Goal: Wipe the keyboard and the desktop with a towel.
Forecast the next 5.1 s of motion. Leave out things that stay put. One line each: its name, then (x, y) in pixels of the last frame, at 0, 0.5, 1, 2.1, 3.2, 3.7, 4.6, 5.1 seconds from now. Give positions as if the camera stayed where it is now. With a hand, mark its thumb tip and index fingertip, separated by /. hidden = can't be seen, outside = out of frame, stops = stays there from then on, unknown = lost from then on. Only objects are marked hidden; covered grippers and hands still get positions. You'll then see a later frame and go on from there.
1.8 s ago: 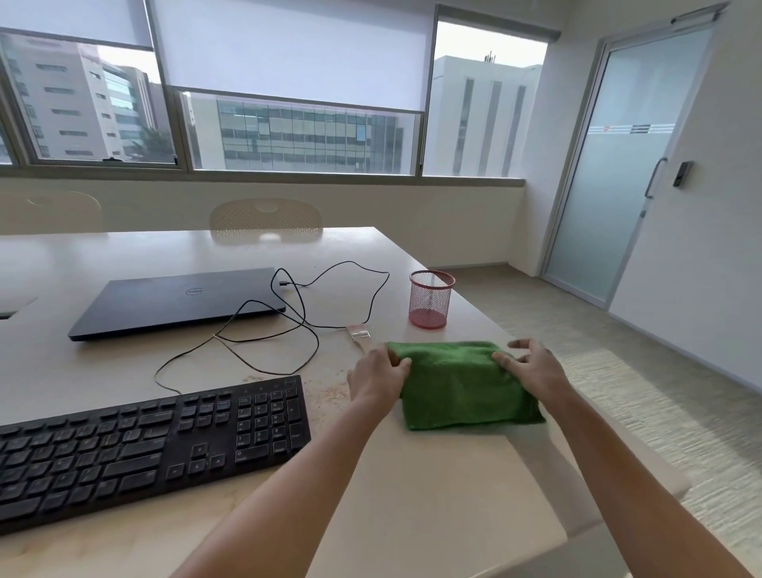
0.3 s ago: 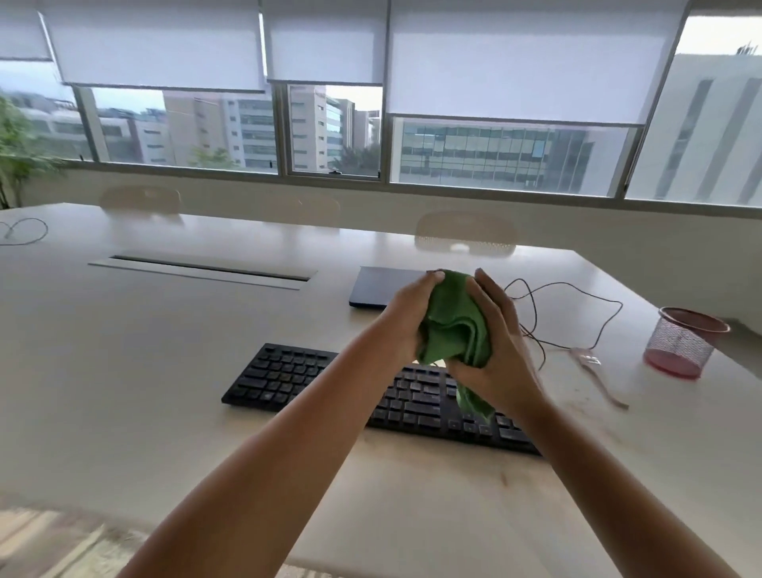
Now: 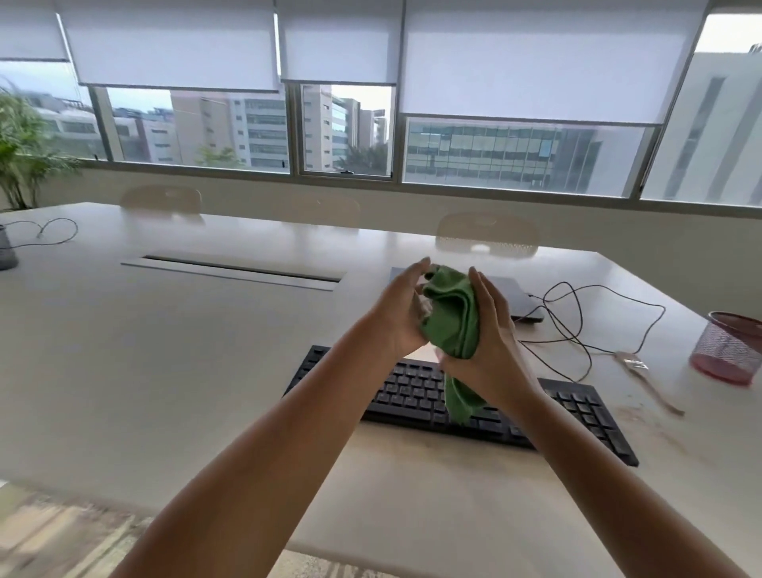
green towel: (452, 324) (436, 383) (327, 371) (569, 404) (337, 407) (607, 416) (610, 368) (405, 425)
black keyboard: (452, 403) (452, 403) (452, 403) (452, 403) (452, 403) (452, 403) (455, 363) (419, 308)
left hand: (437, 262)/(454, 283) (290, 364)/(293, 348) (290, 361)/(294, 340) (289, 360)/(296, 341) (280, 362)/(292, 359) (280, 351)/(281, 365) (302, 322)/(320, 341) (286, 277)/(302, 287)
right hand: (433, 360)/(468, 270) (410, 367)/(429, 345) (300, 360)/(322, 335) (554, 380)/(580, 381) (317, 398)/(342, 368) (604, 385)/(601, 397) (618, 336)/(604, 348) (377, 434)/(382, 391)

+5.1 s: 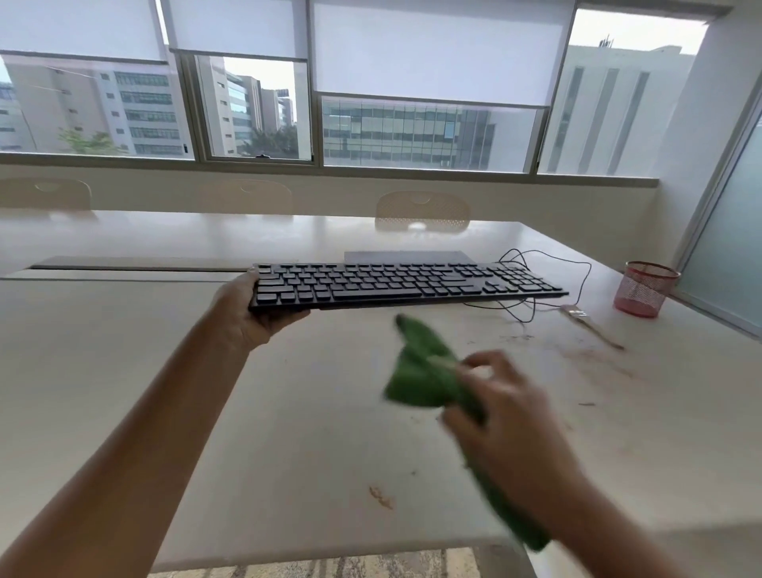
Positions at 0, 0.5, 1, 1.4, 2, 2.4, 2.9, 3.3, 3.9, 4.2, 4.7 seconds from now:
green towel: (446, 399) (522, 417) (275, 464) (291, 361) (514, 342) (481, 339) (558, 339) (595, 355) (577, 308) (524, 313) (567, 368)
black keyboard: (407, 285) (429, 264) (411, 247) (389, 236) (394, 251) (396, 281) (370, 321) (370, 344) (379, 356) (386, 358) (383, 362)
left hand: (265, 267)/(288, 276) (284, 263)/(303, 262) (255, 250)/(276, 251) (229, 233)/(251, 236) (238, 247)/(254, 247) (256, 277)/(274, 275) (227, 304)/(243, 303) (236, 317)/(253, 319) (244, 320)/(263, 326) (243, 324)/(259, 331) (237, 333)/(247, 353)
right hand: (426, 413)/(409, 370) (498, 408)/(507, 381) (251, 482)/(239, 431) (282, 354)/(293, 344) (496, 333)/(515, 339) (466, 331)/(478, 329) (539, 329)/(546, 331) (589, 351)/(596, 353) (557, 297)/(571, 301) (506, 306)/(515, 310) (543, 348)/(544, 334)

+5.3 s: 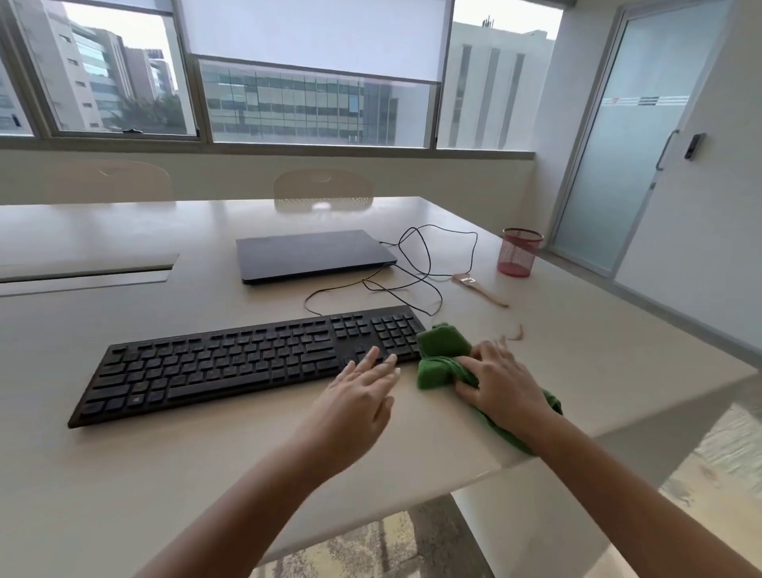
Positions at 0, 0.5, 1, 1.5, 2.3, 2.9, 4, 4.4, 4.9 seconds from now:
green towel: (470, 375) (462, 361) (535, 343) outside (573, 350) (539, 350) (461, 354) (564, 349) (577, 356)
left hand: (398, 387)/(400, 350) (429, 409)/(425, 357) (436, 401)/(420, 349) (441, 389)/(419, 340) (469, 394)/(440, 342) (447, 407)/(399, 338) (392, 391)/(376, 355) (392, 390)/(376, 355) (404, 402)/(362, 343)
right hand: (451, 378)/(448, 354) (438, 352)/(445, 342) (518, 332)/(527, 333) (746, 332)/(761, 342) (577, 343)/(581, 337) (509, 350)/(505, 321) (444, 346)/(443, 333) (546, 340)/(549, 333) (542, 353)/(538, 331)

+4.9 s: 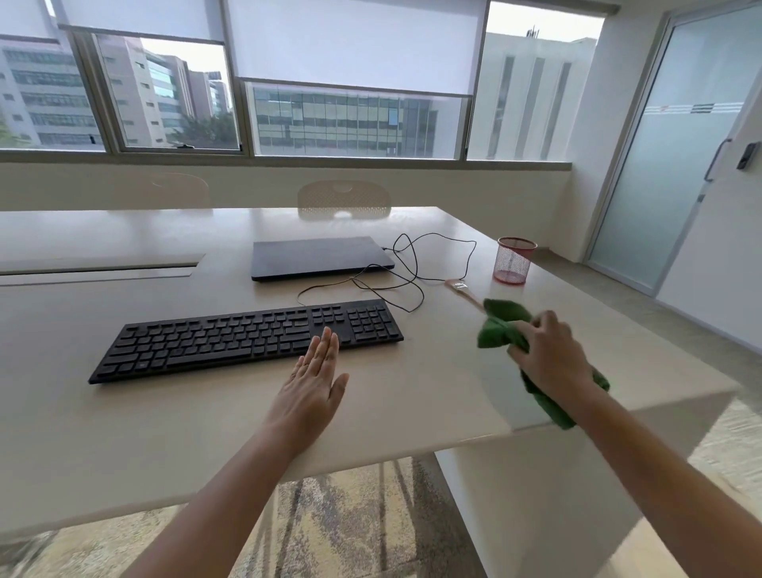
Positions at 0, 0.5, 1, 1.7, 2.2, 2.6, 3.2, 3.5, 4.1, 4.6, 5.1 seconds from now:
green towel: (530, 355) (357, 378) (425, 355) (700, 383) (461, 342) (450, 320) (528, 341) (679, 361) (588, 330) (537, 329) (226, 401)
left hand: (342, 377)/(325, 330) (326, 406)/(312, 352) (330, 393)/(319, 356) (386, 373)/(380, 341) (428, 363)/(425, 334) (437, 358)/(431, 331) (435, 359)/(430, 333) (434, 359)/(428, 334) (433, 358)/(429, 333) (370, 364)/(368, 332) (110, 419)/(106, 388)
right hand: (496, 350)/(497, 330) (333, 374)/(336, 360) (408, 349)/(410, 335) (700, 372)/(720, 370) (449, 338)/(449, 330) (443, 319)/(442, 314) (524, 333)/(526, 332) (671, 353)/(684, 352) (575, 322)/(578, 319) (513, 316)/(519, 295) (198, 390)/(203, 337)

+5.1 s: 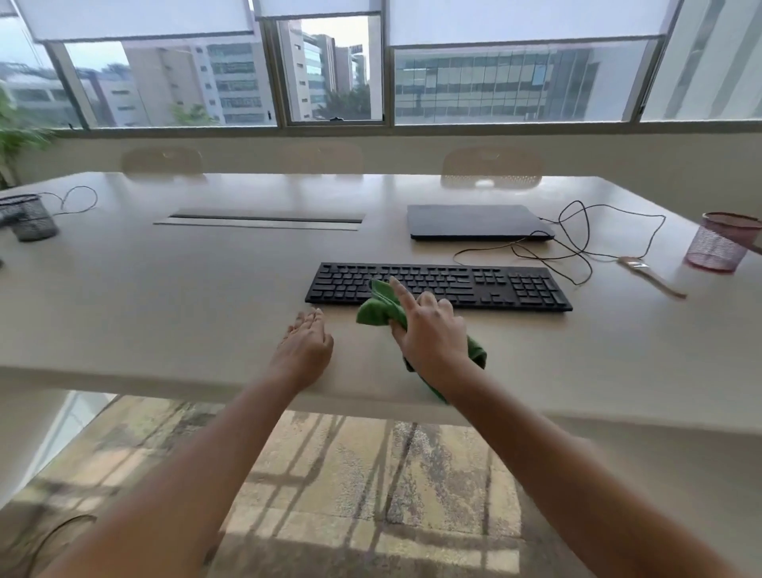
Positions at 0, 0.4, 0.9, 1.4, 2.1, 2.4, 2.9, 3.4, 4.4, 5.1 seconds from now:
green towel: (411, 331) (333, 334) (421, 336) (594, 352) (733, 334) outside outside outside (655, 331) (650, 321)
left hand: (323, 329)/(317, 306) (275, 322)/(271, 312) (382, 328)/(372, 308) (573, 357)/(554, 322) (633, 348)/(620, 318) (633, 347)/(620, 318) (638, 343)/(620, 315) (639, 345)/(621, 316) (691, 341)/(642, 308) (650, 339)/(642, 312)
right hand: (391, 318)/(396, 275) (284, 343)/(284, 327) (382, 339)/(380, 326) (573, 340)/(558, 323) (698, 316)/(700, 304) outside outside outside (660, 319)/(680, 305) (662, 326)/(673, 308)

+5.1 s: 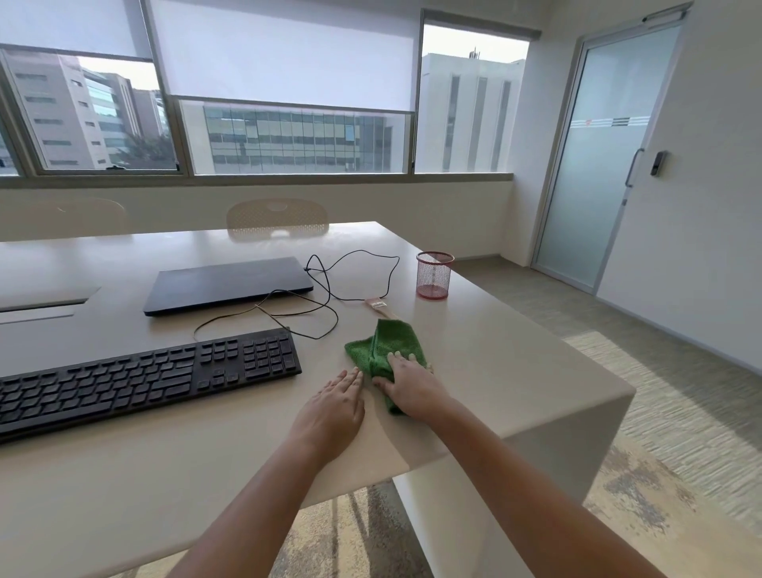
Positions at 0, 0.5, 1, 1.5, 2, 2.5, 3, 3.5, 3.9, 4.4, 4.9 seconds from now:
green towel: (391, 358) (386, 363) (409, 366) (405, 373) (425, 372) (435, 378) stops
black keyboard: (137, 381) (137, 381) (137, 381) (137, 381) (137, 381) (137, 381) (149, 379) (204, 385) (203, 396) (184, 405) (184, 405)
left hand: (364, 388)/(362, 359) (366, 390)/(372, 359) (373, 388)/(368, 362) (372, 391)/(365, 371) (376, 386)/(363, 356) (170, 381)/(154, 363) outside outside (78, 383)/(30, 362) (312, 334)/(297, 304) (395, 332)/(379, 311)
right hand: (376, 371)/(390, 348) (374, 382)/(380, 352) (466, 338)/(458, 339) (447, 361)/(456, 346) (455, 339)/(460, 329) (325, 355)/(335, 335) (292, 356)/(304, 342) (339, 370)/(352, 354) (331, 364)/(344, 344) (391, 332)/(395, 321) (391, 323)/(405, 314)

